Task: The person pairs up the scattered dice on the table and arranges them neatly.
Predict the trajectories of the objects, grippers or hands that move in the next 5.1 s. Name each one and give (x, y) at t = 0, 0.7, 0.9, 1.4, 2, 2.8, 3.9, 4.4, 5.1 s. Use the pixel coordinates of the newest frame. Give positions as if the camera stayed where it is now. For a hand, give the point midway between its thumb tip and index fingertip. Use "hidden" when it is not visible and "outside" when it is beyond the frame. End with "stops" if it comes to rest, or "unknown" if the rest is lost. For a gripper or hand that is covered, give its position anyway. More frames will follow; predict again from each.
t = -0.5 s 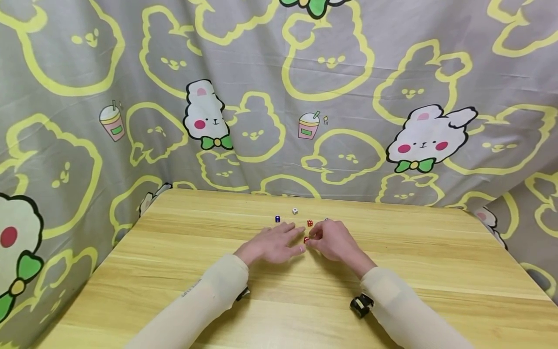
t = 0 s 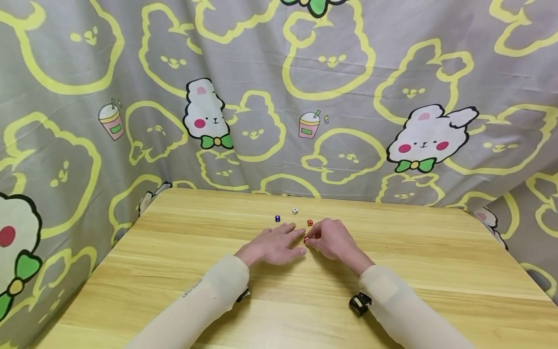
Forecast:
red die: (306, 239) (307, 247) (308, 251) (309, 258) (309, 267) (309, 279) stops
right hand: (308, 243) (309, 250) (310, 255) (311, 263) (311, 273) (309, 286) (308, 290) stops

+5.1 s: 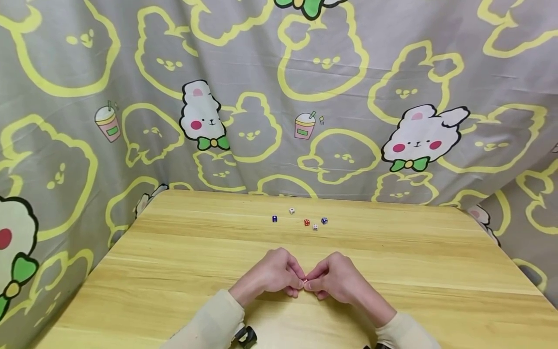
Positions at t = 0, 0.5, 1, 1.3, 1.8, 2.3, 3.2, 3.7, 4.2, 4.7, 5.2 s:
right hand: (306, 290) (306, 290) (313, 275) (315, 262) (314, 234) (313, 224) (312, 219) (312, 220) (310, 221) (308, 222) (306, 224)

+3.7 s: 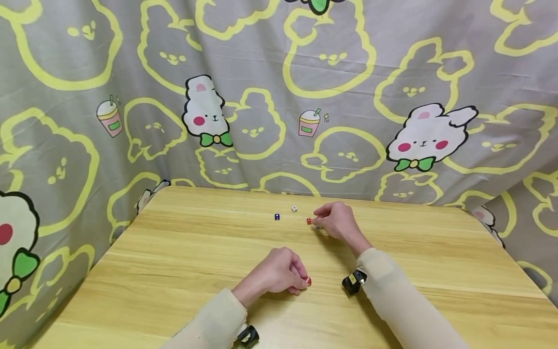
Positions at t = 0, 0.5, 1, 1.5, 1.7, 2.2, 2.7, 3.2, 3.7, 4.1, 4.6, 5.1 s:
red die: (309, 221) (309, 221) (308, 221) (309, 221) (309, 221) (310, 217) (313, 217) (316, 227) (318, 241) (319, 257) (318, 274) (315, 282)
right hand: (315, 219) (313, 220) (311, 221) (309, 223) (309, 223) (310, 220) (314, 219) (316, 229) (319, 244) (320, 261) (318, 280) (315, 290)

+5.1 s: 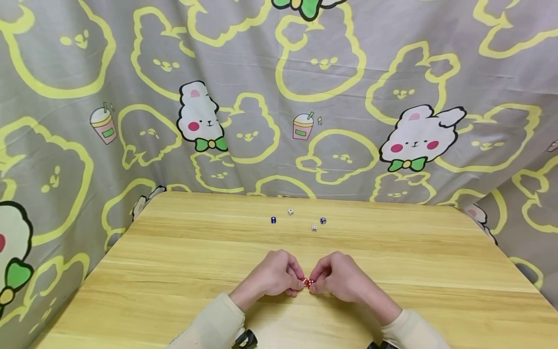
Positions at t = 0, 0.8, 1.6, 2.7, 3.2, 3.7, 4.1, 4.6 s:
left hand: (303, 288) (303, 288) (303, 288) (292, 258) (279, 230) (276, 222) stops

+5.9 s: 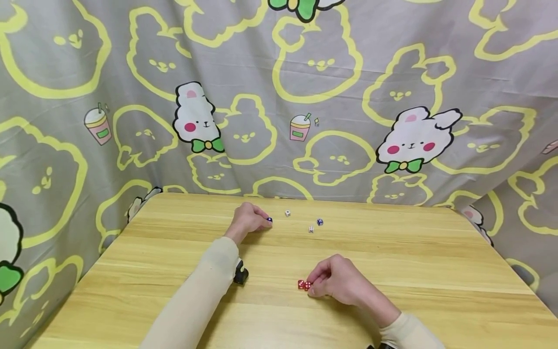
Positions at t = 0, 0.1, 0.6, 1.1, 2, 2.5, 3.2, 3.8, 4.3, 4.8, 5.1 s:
blue die: (269, 220) (269, 219) (272, 221) (280, 230) (298, 251) (298, 260) stops
left hand: (270, 224) (270, 224) (272, 226) (281, 234) (297, 256) (298, 265) stops

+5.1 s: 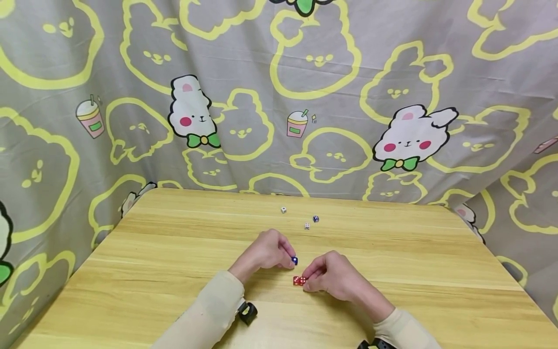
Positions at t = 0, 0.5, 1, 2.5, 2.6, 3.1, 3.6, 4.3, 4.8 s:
right hand: (304, 288) (304, 287) (305, 282) (319, 223) stops

